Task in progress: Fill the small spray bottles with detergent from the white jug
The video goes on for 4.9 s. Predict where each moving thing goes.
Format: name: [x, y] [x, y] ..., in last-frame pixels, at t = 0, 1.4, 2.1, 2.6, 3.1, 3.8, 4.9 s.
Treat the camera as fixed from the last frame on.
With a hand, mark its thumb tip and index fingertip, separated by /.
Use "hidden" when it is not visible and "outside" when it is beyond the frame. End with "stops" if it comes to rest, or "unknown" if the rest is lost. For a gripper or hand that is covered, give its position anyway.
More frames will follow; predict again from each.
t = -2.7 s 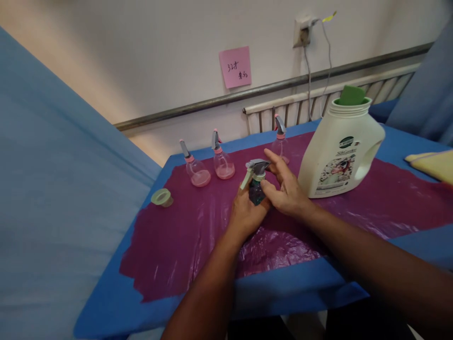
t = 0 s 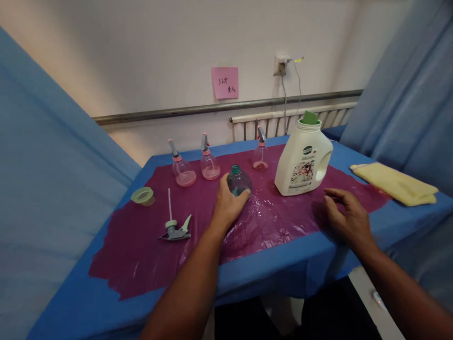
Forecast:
white detergent jug: [303, 159] [303, 159] [303, 159] [303, 159] [301, 163] [303, 169] [304, 160]
left hand: [246, 192]/[230, 174] [242, 192]/[226, 175] [242, 194]/[227, 177] [239, 193]/[223, 176] [240, 196]/[224, 177] [243, 198]/[233, 176] [246, 201]/[238, 177]
right hand: [327, 199]/[327, 192] [318, 206]/[313, 203] [318, 206]/[315, 201] [323, 161]/[330, 149] [313, 161]/[316, 164] [315, 150]/[310, 148] [311, 139]/[309, 138]

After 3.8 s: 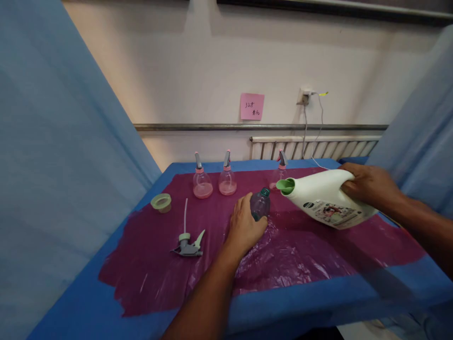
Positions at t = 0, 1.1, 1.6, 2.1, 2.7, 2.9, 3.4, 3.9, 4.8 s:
white detergent jug: [331, 198] [334, 189] [336, 186] [337, 184] [338, 182] stops
right hand: [342, 179]/[336, 176] [340, 167]/[337, 166] [339, 164]/[338, 164] [336, 161]/[336, 162] stops

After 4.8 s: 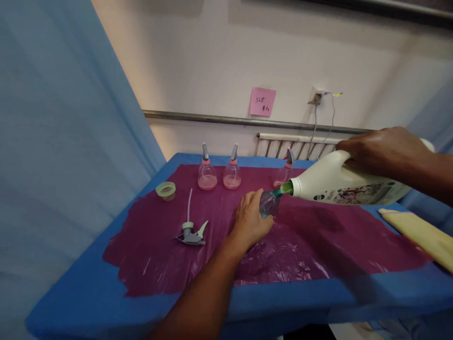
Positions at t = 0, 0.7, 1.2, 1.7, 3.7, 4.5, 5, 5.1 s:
white detergent jug: [349, 180] [349, 179] [349, 180] [349, 179] [325, 193] [325, 189] stops
left hand: [268, 217]/[263, 190] [267, 217]/[263, 190] [268, 217]/[262, 190] [268, 217]/[263, 190] [264, 213]/[255, 192] stops
right hand: [347, 158]/[345, 159] [346, 158]/[345, 159] [347, 160]/[344, 159] [347, 159]/[344, 158] [333, 191]/[334, 192] [353, 184]/[349, 178] [374, 183]/[358, 183] [374, 183]/[357, 185]

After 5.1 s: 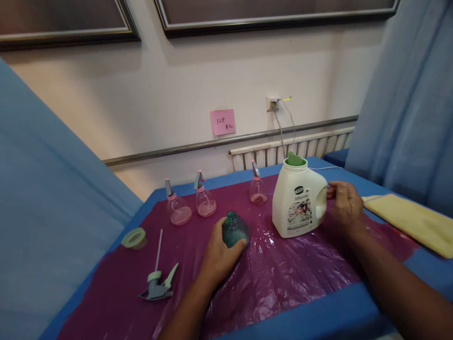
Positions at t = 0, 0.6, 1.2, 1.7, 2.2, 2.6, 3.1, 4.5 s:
teal translucent spray bottle: [235, 231] [235, 232] [236, 232] [236, 232] [236, 232] [236, 232] [237, 232] [246, 233]
gray and green trigger spray head: [158, 289] [158, 289] [158, 289] [158, 289] [158, 289] [158, 289] [158, 289] [151, 301]
left hand: [241, 239]/[228, 218] [242, 240]/[228, 220] [243, 240]/[229, 220] [242, 241]/[230, 219] [243, 240]/[231, 219] [242, 241]/[230, 218] [242, 241]/[230, 218] [254, 246]/[238, 221]
right hand: [340, 182]/[329, 185] [337, 183]/[327, 194] [334, 184]/[327, 199] [327, 190]/[323, 204] [318, 196]/[323, 213] [317, 195]/[324, 214] unknown

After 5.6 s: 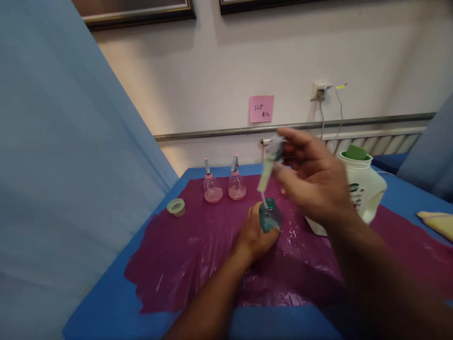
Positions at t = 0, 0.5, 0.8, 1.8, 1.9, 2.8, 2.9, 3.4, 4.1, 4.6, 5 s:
gray and green trigger spray head: [273, 156] [282, 157] [274, 183] [271, 194] [272, 194] [268, 195] stops
right hand: [267, 169]/[273, 132] [276, 164]/[283, 139] [269, 188]/[268, 170] [268, 200]/[267, 187] [267, 200]/[267, 188] [265, 205]/[268, 195] [264, 205]/[265, 197] [261, 204]/[271, 200] [268, 201]/[267, 186] [261, 204]/[267, 187] [269, 201]/[269, 184]

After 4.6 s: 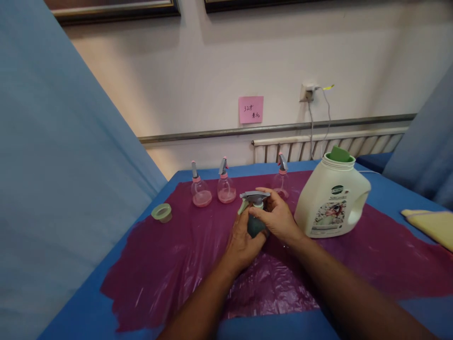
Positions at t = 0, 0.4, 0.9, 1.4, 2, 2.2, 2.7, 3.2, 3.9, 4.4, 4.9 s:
left hand: [266, 229]/[258, 206] [264, 230]/[253, 202] [264, 230]/[254, 201] [266, 227]/[253, 200] [265, 227]/[250, 197] [267, 228]/[249, 198] [266, 229]/[250, 198] [266, 230]/[251, 199] [266, 234]/[252, 202] [239, 221]/[231, 195] [175, 242]/[172, 234]
right hand: [249, 210]/[255, 191] [256, 207]/[257, 188] [251, 208]/[256, 191] [257, 209]/[253, 194] [257, 210]/[255, 199] [255, 209]/[258, 201] [254, 210]/[256, 199] [254, 211]/[256, 201] [254, 213]/[256, 204] [254, 215]/[258, 207] [254, 214]/[258, 207]

